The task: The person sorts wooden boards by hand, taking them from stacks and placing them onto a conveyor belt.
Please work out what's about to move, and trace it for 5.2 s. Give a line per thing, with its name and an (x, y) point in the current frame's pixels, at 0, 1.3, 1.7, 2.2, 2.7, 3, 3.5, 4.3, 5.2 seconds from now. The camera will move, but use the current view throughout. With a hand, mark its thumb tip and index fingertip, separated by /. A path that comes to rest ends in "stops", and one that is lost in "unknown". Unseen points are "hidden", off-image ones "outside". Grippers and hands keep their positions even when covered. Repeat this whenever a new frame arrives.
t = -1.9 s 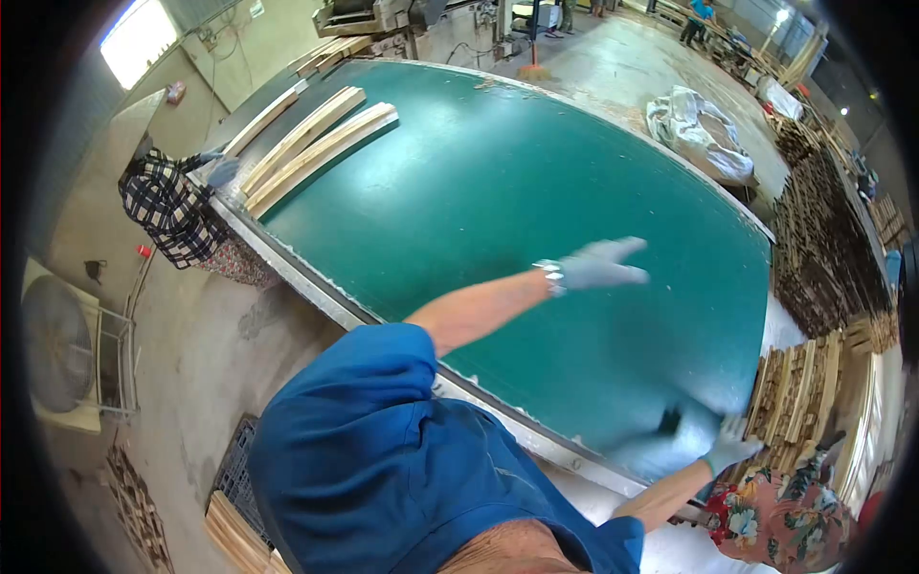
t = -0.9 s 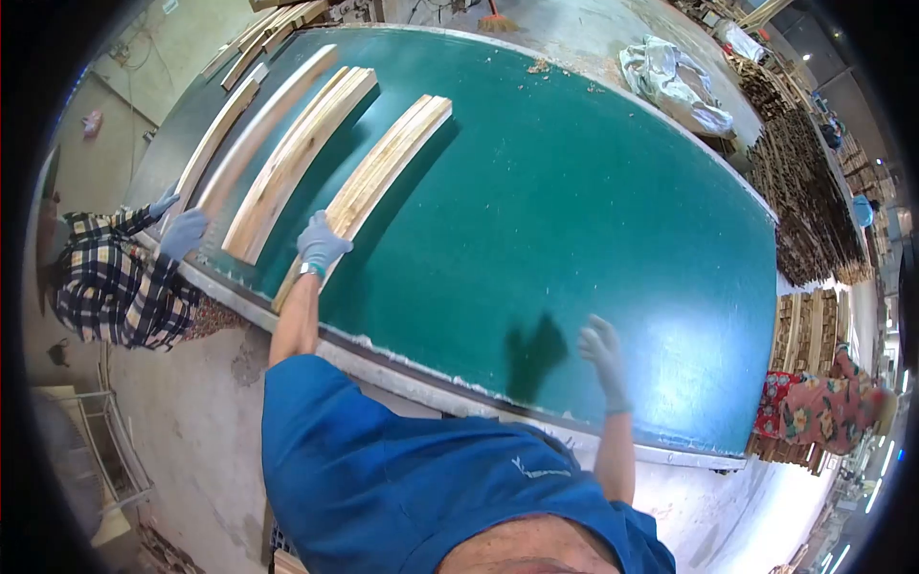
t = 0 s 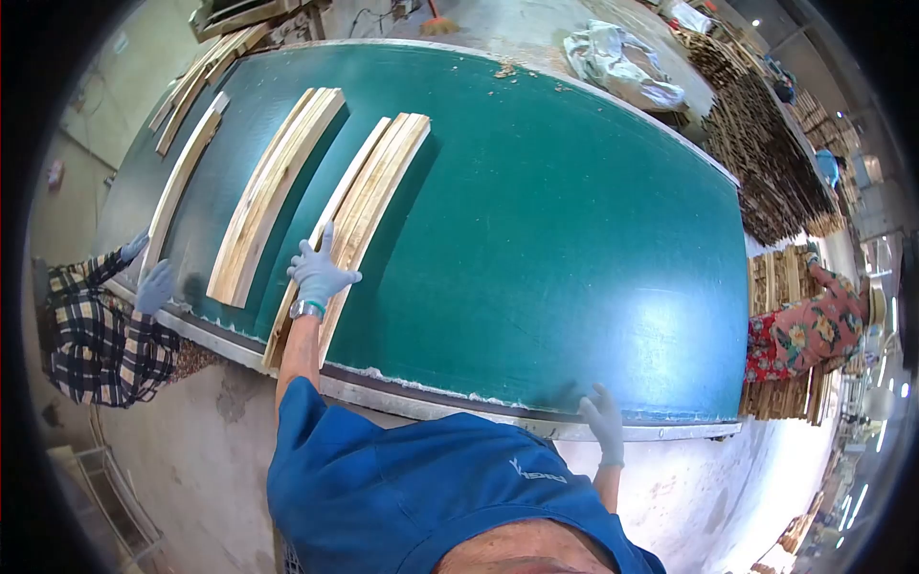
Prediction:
bundle of pale wooden boards: (356, 212) (831, 452) (838, 433) (829, 413) hidden hidden hidden hidden hidden
bundle of pale wooden boards: (269, 187) (269, 187) (269, 187) (269, 187) (269, 187) (317, 176) (338, 184) (647, 298) (758, 362)
left hand: (355, 280)/(328, 221) (759, 413)/(759, 373) (770, 428)/(793, 408) (773, 427)/(785, 412) (710, 301)/(724, 263) (349, 239)/(309, 193) (320, 269)/(294, 215) (669, 398)/(665, 336) (749, 434)/(771, 373)
right hand: (584, 402)/(594, 385) (768, 386)/(765, 371) (786, 387)/(786, 367) (790, 376)/(788, 358) (795, 379)/(786, 371) (703, 407)/(691, 400) (458, 307)/(459, 290) (688, 346)/(681, 330) (784, 397)/(785, 371)

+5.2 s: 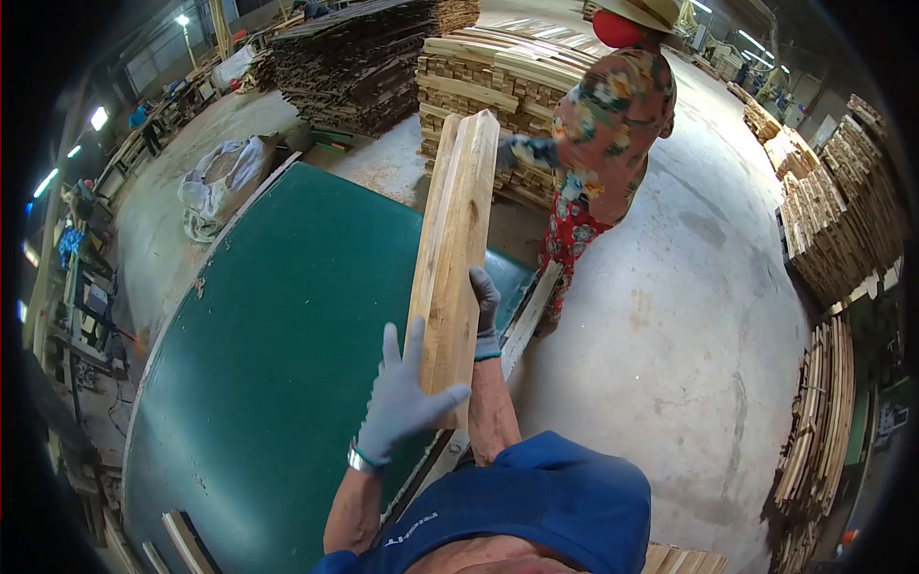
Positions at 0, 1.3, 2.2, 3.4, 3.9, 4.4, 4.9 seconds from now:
bundle of pale wooden boards: outside outside outside (269, 492) (270, 429) (230, 367) hidden
left hand: (462, 392)/(409, 320) (239, 550)/(213, 542) outside (268, 549)/(265, 514) (294, 512)/(259, 469) (255, 399)/(236, 377) (134, 447)/(131, 429)
right hand: (479, 270)/(448, 254) (426, 374)/(423, 364) (248, 547)/(253, 524) (268, 512)/(275, 481) (289, 430)/(269, 420) (286, 319)/(265, 301) (229, 265)/(243, 231)

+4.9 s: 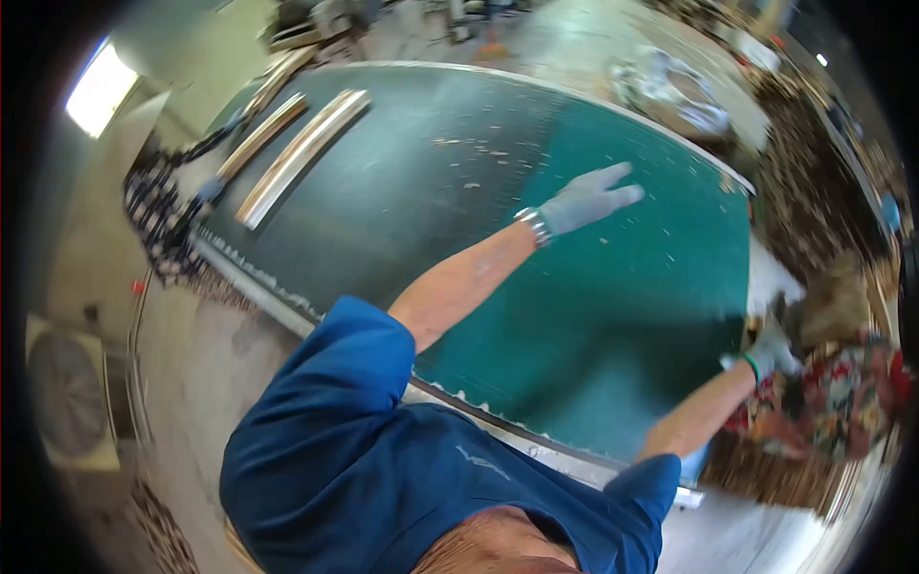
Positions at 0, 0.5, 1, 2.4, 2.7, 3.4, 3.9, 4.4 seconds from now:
bundle of pale wooden boards: (297, 154) (284, 152) (304, 149) (621, 256) (664, 256) (824, 216) hidden hidden
left hand: (636, 195)/(623, 166) (290, 207)/(272, 187) (275, 200)/(274, 168) (600, 282)/(604, 247) (674, 292)/(664, 268) (559, 189)/(561, 195) (291, 229)/(291, 219) (227, 183)/(220, 160)
right hand: (806, 344)/(811, 328) (547, 302)/(554, 302) (395, 276)/(415, 276) (645, 279)/(637, 232) (701, 292)/(696, 245) (768, 307)/(747, 255) (436, 280)/(462, 275) (317, 258)/(334, 246)

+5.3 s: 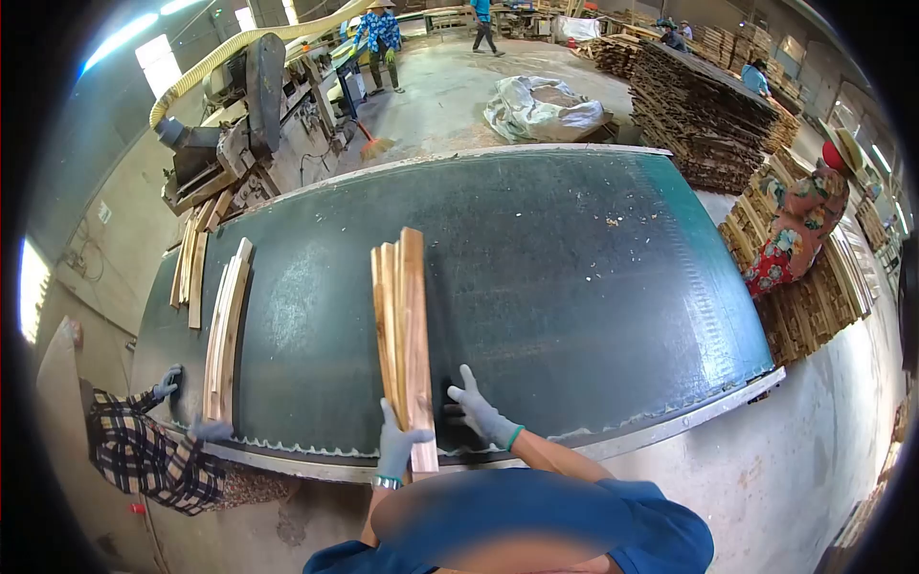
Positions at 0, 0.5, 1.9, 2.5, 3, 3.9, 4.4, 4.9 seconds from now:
bundle of pale wooden boards: (404, 344) (597, 321) hidden hidden hidden hidden hidden hidden
bundle of pale wooden boards: (224, 333) (224, 333) (224, 333) (214, 300) (230, 317) (664, 301) (730, 239) hidden
left hand: (428, 435)/(381, 401) (624, 396)/(574, 348) (376, 403)/(350, 393) (239, 363)/(209, 345) (270, 383)/(240, 360) (621, 382)/(593, 304) (757, 259)/(730, 236) (638, 123)/(602, 103)
right hand: (448, 391)/(465, 370) (640, 331)/(607, 326) (578, 314)/(582, 299) (412, 393)/(412, 368) (346, 414)/(351, 389) (641, 323)/(615, 296) (742, 249)/(729, 222) (761, 213)/(752, 194)

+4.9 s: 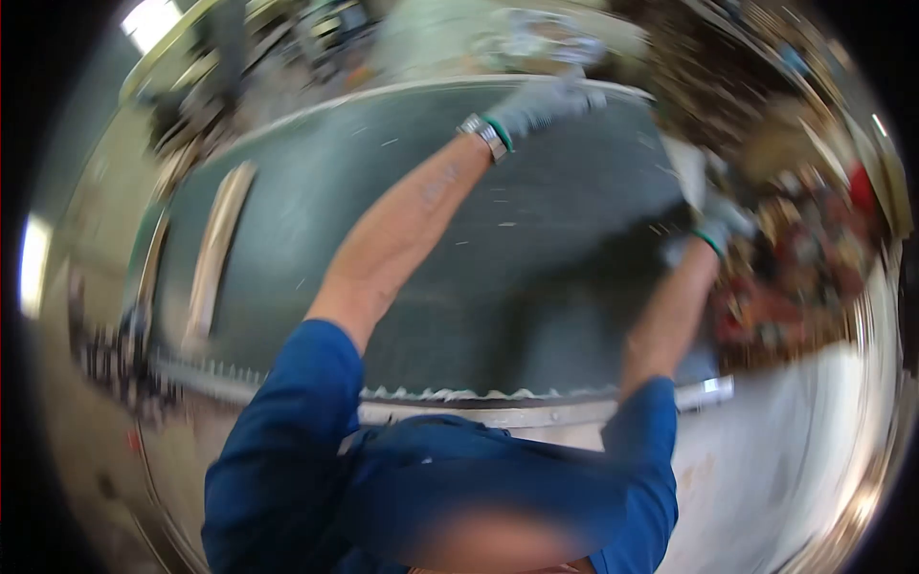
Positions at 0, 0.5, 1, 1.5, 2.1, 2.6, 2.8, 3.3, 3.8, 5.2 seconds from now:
bundle of pale wooden boards: (215, 251) (212, 267) (225, 277) (292, 324) (529, 287) (628, 271) (622, 282) hidden hidden hidden
left hand: (603, 104)/(579, 74) (221, 330)/(198, 322) (218, 360)/(193, 336) (284, 439)/(259, 404) (480, 413)/(481, 338) (610, 362)/(621, 315) (621, 352)/(629, 311) (401, 267)/(384, 208) (286, 412)/(277, 389) (191, 404)/(182, 390)
right hand: (752, 207)/(748, 185) (466, 334)/(467, 328) (301, 376)/(312, 362) (287, 377)/(305, 360) (541, 342)/(519, 309) (641, 310)/(635, 278) (651, 304)/(645, 272) (604, 261)/(601, 242) (350, 366)/(365, 342) (330, 375)/(348, 362)

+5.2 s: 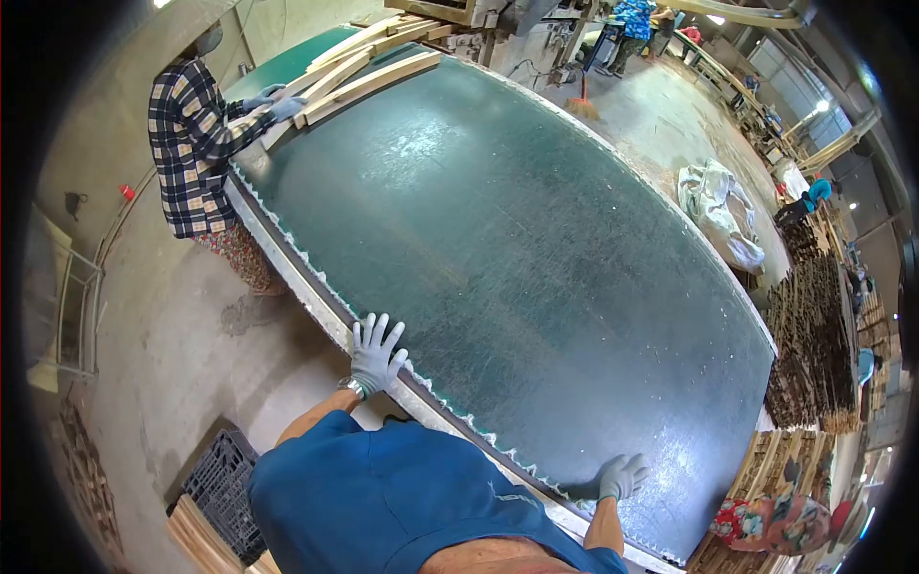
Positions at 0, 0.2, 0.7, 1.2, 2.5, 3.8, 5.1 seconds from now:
bundle of pale wooden boards: (365, 83) (365, 83) (365, 83) (369, 135) (727, 322) (773, 410) hidden
bundle of pale wooden boards: hidden hidden hidden hidden hidden (504, 120) (345, 86)
left hand: (403, 354)/(399, 324) (389, 329)/(385, 299) (371, 174)/(363, 154) (343, 158)/(340, 120) (658, 406)/(689, 381) (785, 310)/(767, 309) (324, 128)/(313, 104)
right hand: (625, 458)/(643, 457) (621, 449)/(636, 452) (405, 309)/(411, 280) (405, 243)/(414, 225) (666, 398)/(740, 376) (767, 451)/(770, 414) (400, 255)/(418, 241)

